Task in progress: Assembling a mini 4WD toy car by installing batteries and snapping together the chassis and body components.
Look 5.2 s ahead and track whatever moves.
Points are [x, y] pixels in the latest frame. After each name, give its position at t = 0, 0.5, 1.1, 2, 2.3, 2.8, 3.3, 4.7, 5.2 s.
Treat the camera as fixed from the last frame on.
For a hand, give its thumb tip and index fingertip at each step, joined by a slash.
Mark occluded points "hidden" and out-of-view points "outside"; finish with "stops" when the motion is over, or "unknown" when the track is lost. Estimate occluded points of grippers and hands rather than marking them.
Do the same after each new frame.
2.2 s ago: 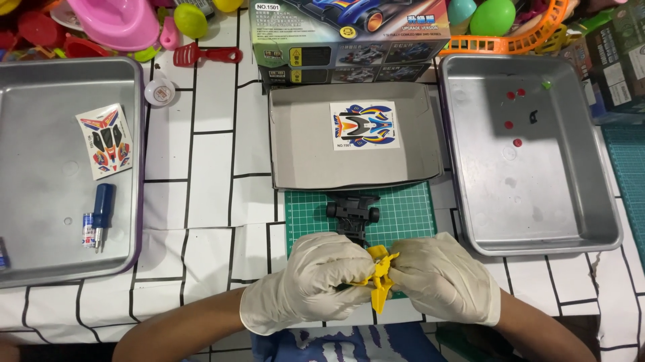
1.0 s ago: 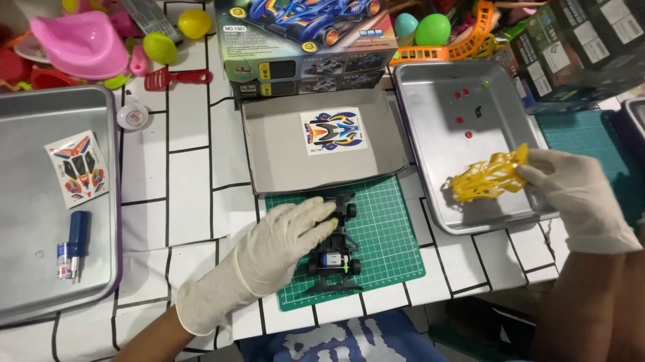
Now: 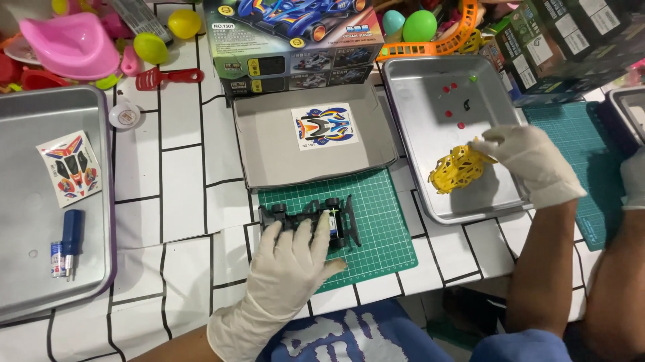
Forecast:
yellow car body shell: [461, 168] [435, 180] [321, 222] [325, 220] [350, 222] [339, 259] [332, 249] [326, 239] [325, 237]
black car chassis: [310, 221] [310, 227] [310, 241] [318, 228] [356, 203] [338, 234] [329, 227] [321, 216] [322, 212]
left hand: [348, 267]/[321, 214] [297, 275]/[285, 205] [296, 282]/[277, 204] [307, 273]/[305, 215] [338, 273]/[316, 190] [340, 243]/[336, 218] [331, 245]/[326, 214] [314, 228]/[309, 208] [312, 230]/[310, 206]
right hand: [475, 139]/[481, 137] [461, 172]/[472, 137] [341, 215]/[347, 178] [347, 213]/[358, 199] [366, 236]/[386, 191] [350, 246]/[353, 233] [346, 229]/[347, 215] [356, 217]/[336, 217] [341, 222]/[338, 213]

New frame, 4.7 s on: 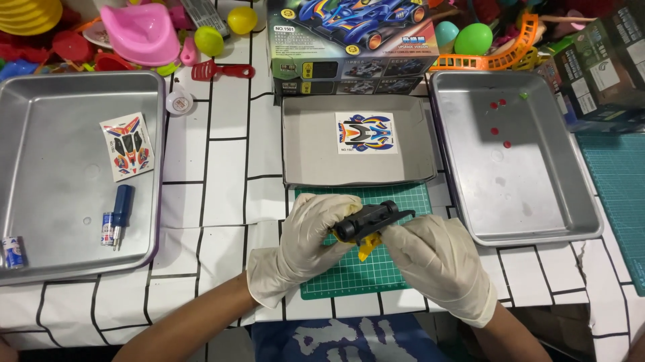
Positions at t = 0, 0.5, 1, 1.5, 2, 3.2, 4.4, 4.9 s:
yellow car body shell: [368, 243] [366, 241] [365, 255] [363, 262] [363, 265] [362, 241] [356, 236] [356, 235]
black car chassis: [369, 220] [369, 217] [360, 234] [358, 239] [360, 239] [356, 252] [353, 242] [353, 241]
small red roller: [507, 144] [507, 144] [507, 144] [507, 144] [507, 144] [502, 141] [409, 242] [409, 259]
left hand: [361, 232]/[358, 211] [357, 233]/[358, 209] [362, 239]/[360, 220] [357, 242]/[357, 225] [366, 239]/[358, 224] [358, 250]/[350, 208] [335, 299]/[340, 210] [337, 299]/[338, 215]
right hand: [402, 226]/[385, 224] [387, 229]/[388, 220] [371, 248]/[368, 222] [376, 254]/[375, 229] [366, 250]/[376, 236] [505, 143]/[506, 140] [404, 252]/[405, 240] [417, 260]/[436, 263]

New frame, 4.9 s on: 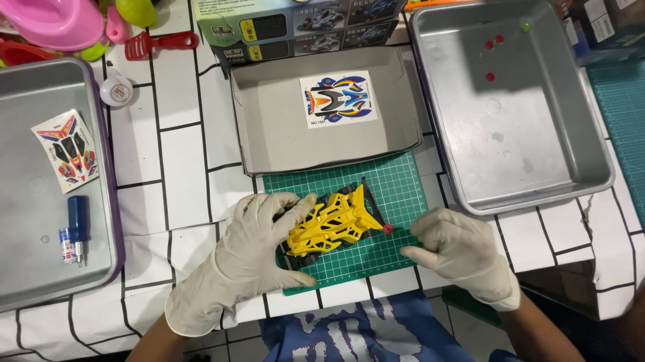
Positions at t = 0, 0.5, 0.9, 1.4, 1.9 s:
small red roller: [499, 39] [499, 39] [499, 45] [461, 100] [398, 192]
left hand: [317, 294]/[309, 204] [306, 284]/[304, 201] [303, 283]/[298, 202] [304, 277]/[299, 201] [301, 270]/[297, 201]
right hand: [400, 243]/[422, 243] [517, 49]/[503, 43] [502, 44]/[498, 46] [524, 35]/[514, 36] [403, 203]/[403, 191]

